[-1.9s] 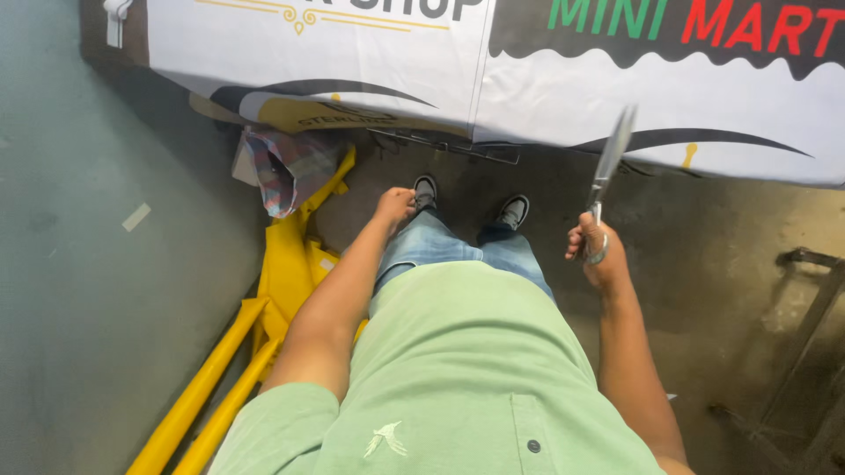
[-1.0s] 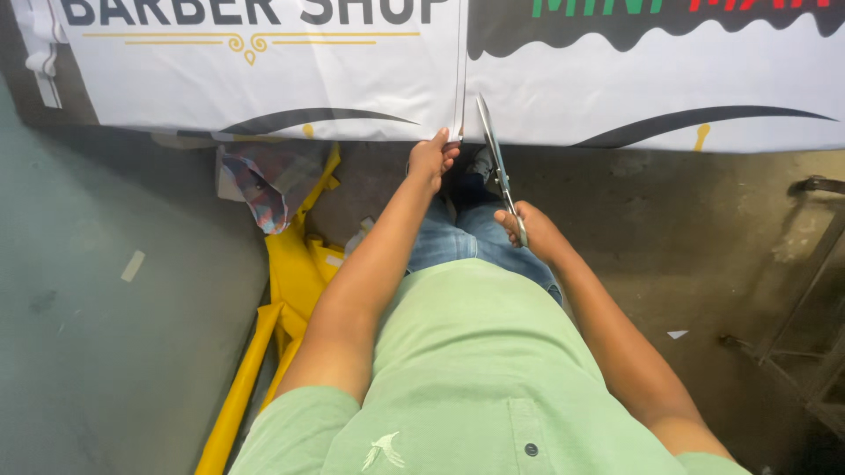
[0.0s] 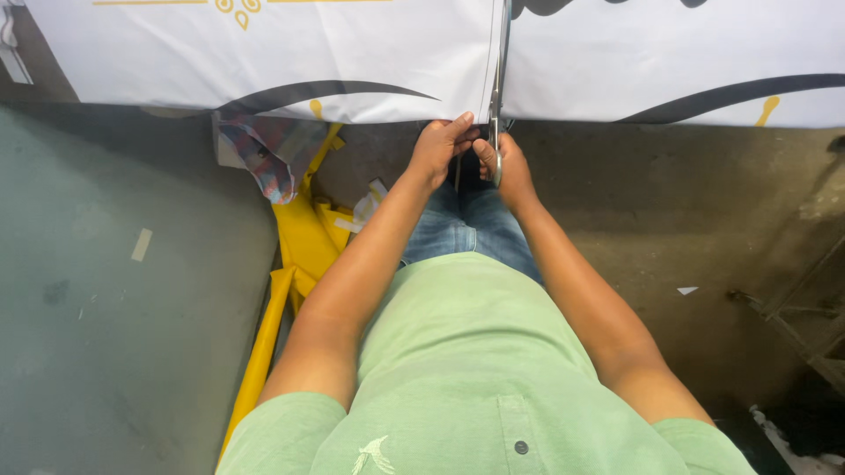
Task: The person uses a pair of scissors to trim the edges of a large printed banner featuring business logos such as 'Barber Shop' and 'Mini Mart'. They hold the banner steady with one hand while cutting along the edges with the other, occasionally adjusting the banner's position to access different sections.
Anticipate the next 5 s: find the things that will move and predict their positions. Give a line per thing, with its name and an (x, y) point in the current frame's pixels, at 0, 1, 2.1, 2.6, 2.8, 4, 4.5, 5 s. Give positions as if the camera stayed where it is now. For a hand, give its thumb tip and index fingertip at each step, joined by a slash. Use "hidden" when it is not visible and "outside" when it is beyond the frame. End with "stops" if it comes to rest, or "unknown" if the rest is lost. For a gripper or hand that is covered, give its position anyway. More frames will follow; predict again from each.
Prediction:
large metal scissors: (495, 108) (495, 97) (502, 31) (502, 29) (502, 9) outside outside outside
printed Barber Shop and Mini Mart banner: (488, 46) (484, 52) (481, 36) (478, 31) (480, 11) outside outside outside
left hand: (479, 116)/(475, 125) (480, 115)/(476, 126) (471, 120)/(476, 127) (469, 122)/(474, 127) (469, 121)/(473, 128) (482, 115)/(467, 134) (508, 84)/(509, 40) (508, 89)/(514, 45)
right hand: (474, 143)/(484, 158) (468, 133)/(486, 155) (475, 67)/(501, 96) (473, 59)/(498, 89) (474, 43)/(499, 74) (479, 6)/(496, 41) (485, 15)/(500, 48) outside/(503, 16)

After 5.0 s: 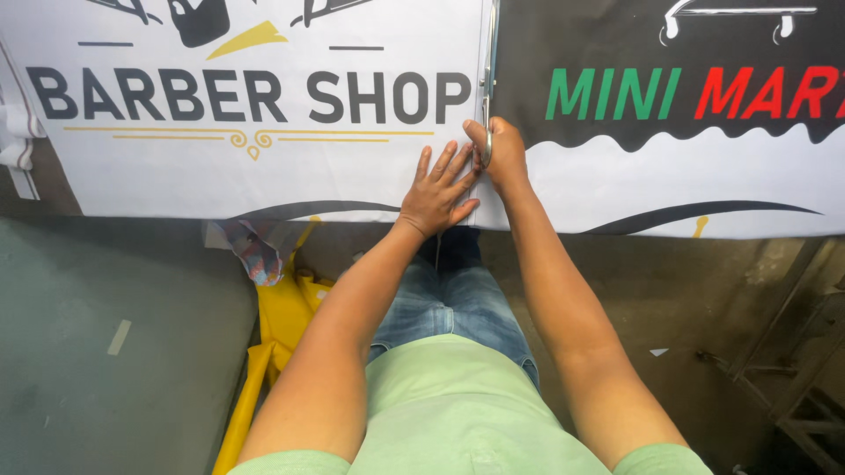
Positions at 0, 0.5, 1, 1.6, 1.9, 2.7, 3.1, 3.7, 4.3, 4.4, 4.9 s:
large metal scissors: (487, 84) (489, 60) (493, 40) outside outside outside outside outside outside outside outside
printed Barber Shop and Mini Mart banner: (478, 79) (480, 79) (481, 70) (481, 72) (482, 70) (487, 68) (486, 65) (487, 62) (491, 58) stops
right hand: (462, 130)/(477, 152) (472, 114)/(479, 128) (482, 100)/(491, 107) (488, 59)/(499, 62) (488, 55)/(497, 58) (492, 14)/(504, 17) outside outside outside stops

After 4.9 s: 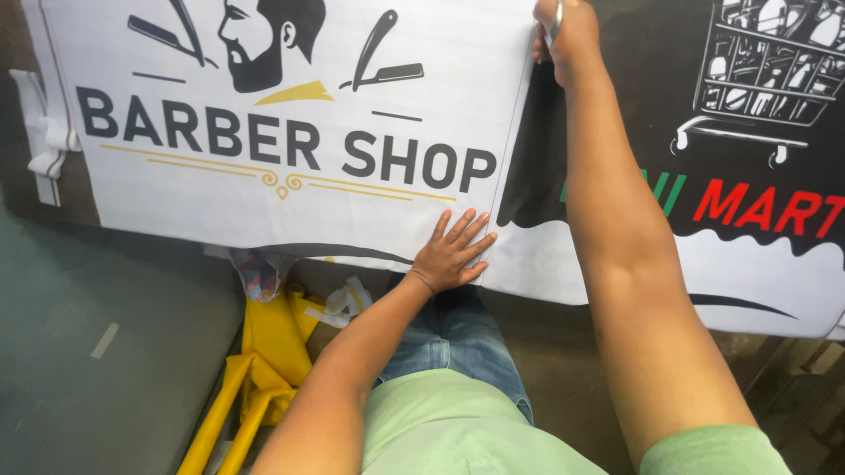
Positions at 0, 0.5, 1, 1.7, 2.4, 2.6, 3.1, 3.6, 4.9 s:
large metal scissors: (557, 16) (518, 258) (492, 279) (371, 300) (234, 284) (167, 271) (60, 213) (60, 186) (34, 150)
printed Barber Shop and Mini Mart banner: (515, 132) (516, 101) (539, 92) (434, 154) stops
bunch of white banner offcut strips: (49, 158) (49, 158) (49, 158) (49, 158) (28, 144) (69, 123) stops
left hand: (489, 269)/(499, 240) (484, 270)/(493, 241) (481, 271)/(486, 244) (284, 299)/(285, 294) (62, 176)/(31, 160) (68, 141)/outside (39, 141)/(29, 135) stops
right hand: (543, 24)/(547, 26) (503, 309)/(509, 313) (460, 318)/(462, 325) (372, 354)/(378, 360) (245, 337)/(252, 340) (180, 325)/(183, 328) (51, 261)/(75, 266) (46, 228)/(62, 235) (33, 199)/(40, 210)

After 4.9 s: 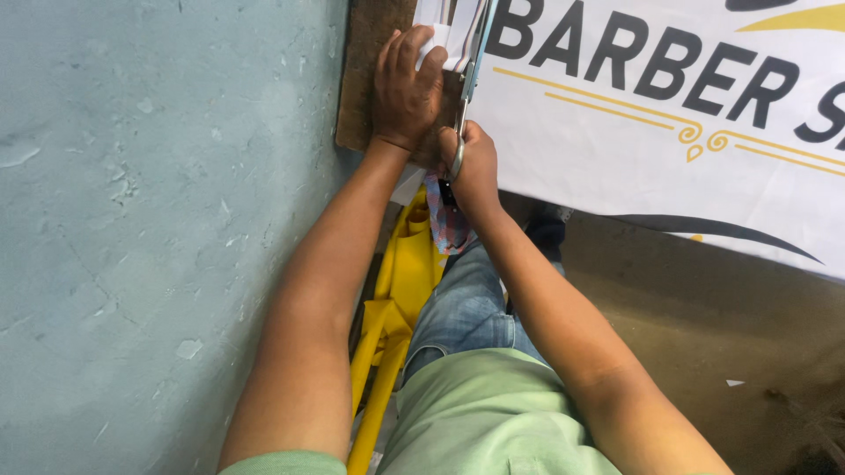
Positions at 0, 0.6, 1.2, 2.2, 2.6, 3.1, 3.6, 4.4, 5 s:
large metal scissors: (470, 79) (482, 34) outside outside outside outside outside outside outside
bunch of white banner offcut strips: (446, 40) (446, 32) (445, 33) (447, 30) (443, 28) (442, 22) (443, 23) (445, 19) (446, 13)
right hand: (448, 142)/(448, 157) (457, 101)/(462, 108) (471, 60)/(483, 71) outside/(502, 9) outside outside outside outside outside

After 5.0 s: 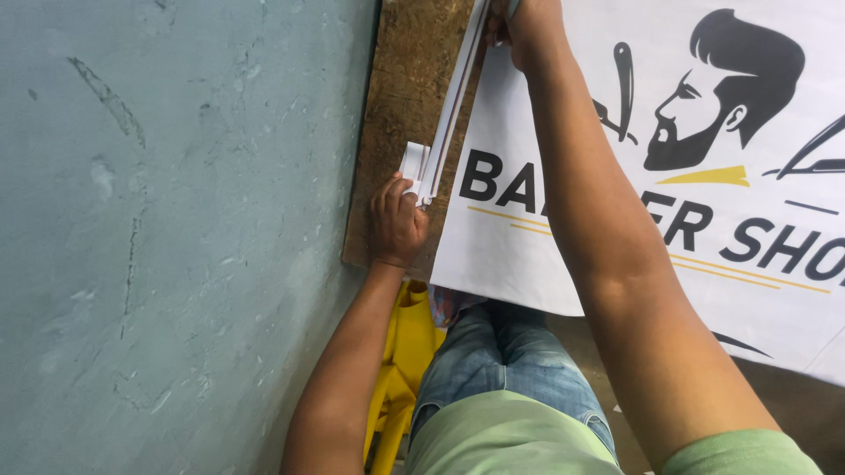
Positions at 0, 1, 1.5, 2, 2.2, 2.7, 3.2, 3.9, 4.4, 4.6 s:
large metal scissors: (512, 7) hidden hidden hidden (484, 114) (563, 411) (653, 467) outside outside outside
bunch of white banner offcut strips: (421, 182) (422, 182) (422, 179) (425, 177) (431, 184) (435, 227) (483, 297) hidden hidden hidden
left hand: (413, 214)/(417, 208) (417, 213)/(418, 211) (418, 212)/(420, 210) (414, 209)/(417, 204) (415, 205)/(417, 200) (404, 196)/(400, 190) (587, 316)/(600, 306) (748, 423)/(742, 405) outside outside

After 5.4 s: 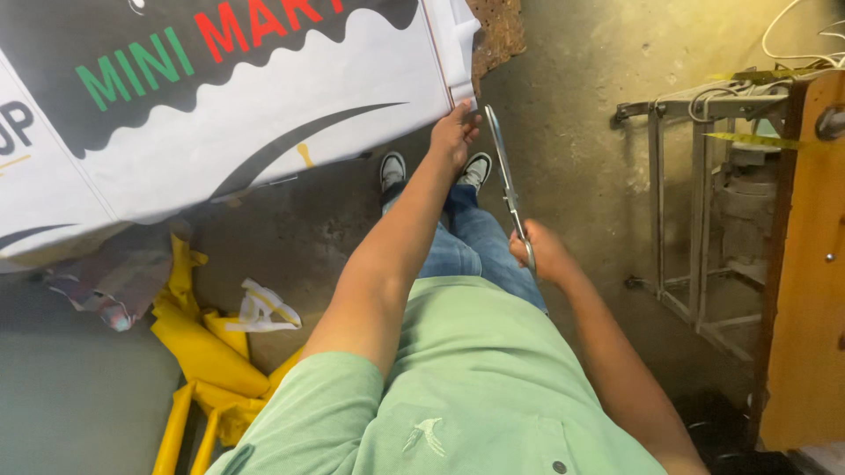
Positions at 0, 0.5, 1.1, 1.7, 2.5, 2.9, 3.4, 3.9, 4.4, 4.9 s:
large metal scissors: (510, 195) (500, 170) (495, 163) (482, 153) (478, 159) (467, 151) (463, 141) (462, 143) (457, 119) (451, 107)
printed Barber Shop and Mini Mart banner: (172, 112) (172, 112) (248, 97) (257, 82) (268, 97) (265, 96) (261, 93) (260, 89) (255, 90) (253, 87)
single white banner offcut strip: (463, 66) (500, 112) hidden hidden hidden hidden hidden hidden hidden hidden
left hand: (477, 101)/(475, 109) (513, 209)/(508, 205) (482, 108)/(485, 109) (492, 101)/(495, 100) (444, 108)/(447, 107) (446, 109)/(454, 109) stops
right hand: (507, 250)/(515, 250) (504, 215)/(517, 217) (508, 208)/(523, 206) (492, 200)/(497, 201) (484, 201)/(489, 201) (468, 194)/(472, 194) (463, 182)/(471, 187) (464, 185)/(469, 189) (459, 162)/(464, 165) (455, 150)/(458, 154)

